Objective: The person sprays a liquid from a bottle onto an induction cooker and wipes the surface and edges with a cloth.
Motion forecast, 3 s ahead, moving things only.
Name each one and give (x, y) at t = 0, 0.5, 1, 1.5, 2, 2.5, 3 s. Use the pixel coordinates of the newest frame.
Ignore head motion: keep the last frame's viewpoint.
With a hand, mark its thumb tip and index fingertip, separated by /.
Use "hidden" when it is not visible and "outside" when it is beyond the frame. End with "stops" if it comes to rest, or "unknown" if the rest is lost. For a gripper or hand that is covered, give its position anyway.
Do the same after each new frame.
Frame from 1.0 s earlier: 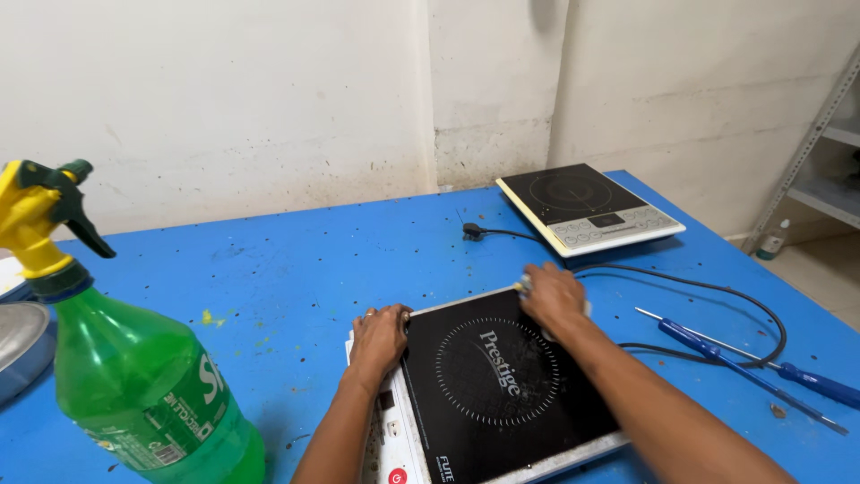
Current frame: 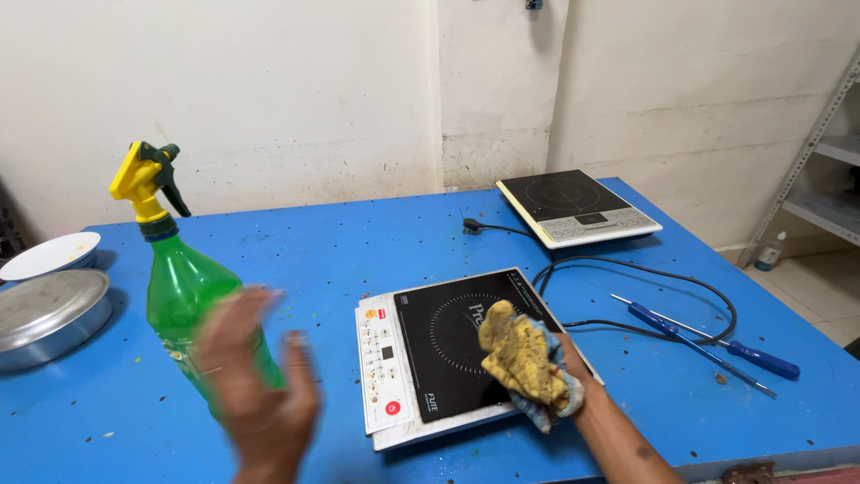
green spray bottle with yellow nozzle: (192, 302) (192, 302) (260, 314) (323, 331) (319, 340) (290, 325) (198, 322)
yellow and blue cloth: (528, 363) (576, 337) (593, 329) (618, 345) (615, 350) (596, 338) (549, 329)
left hand: (292, 343)/(270, 306) (214, 275)/(116, 249) (296, 222)/(304, 216) (465, 305)/(444, 303) (446, 313)/(417, 305) (368, 233)/(357, 228) (187, 203)/(179, 199)
right hand: (533, 327)/(501, 334) (595, 319)/(570, 315) (612, 315)/(589, 294) (640, 328)/(620, 309) (635, 326)/(614, 314) (629, 323)/(606, 318) (557, 337)/(569, 322)

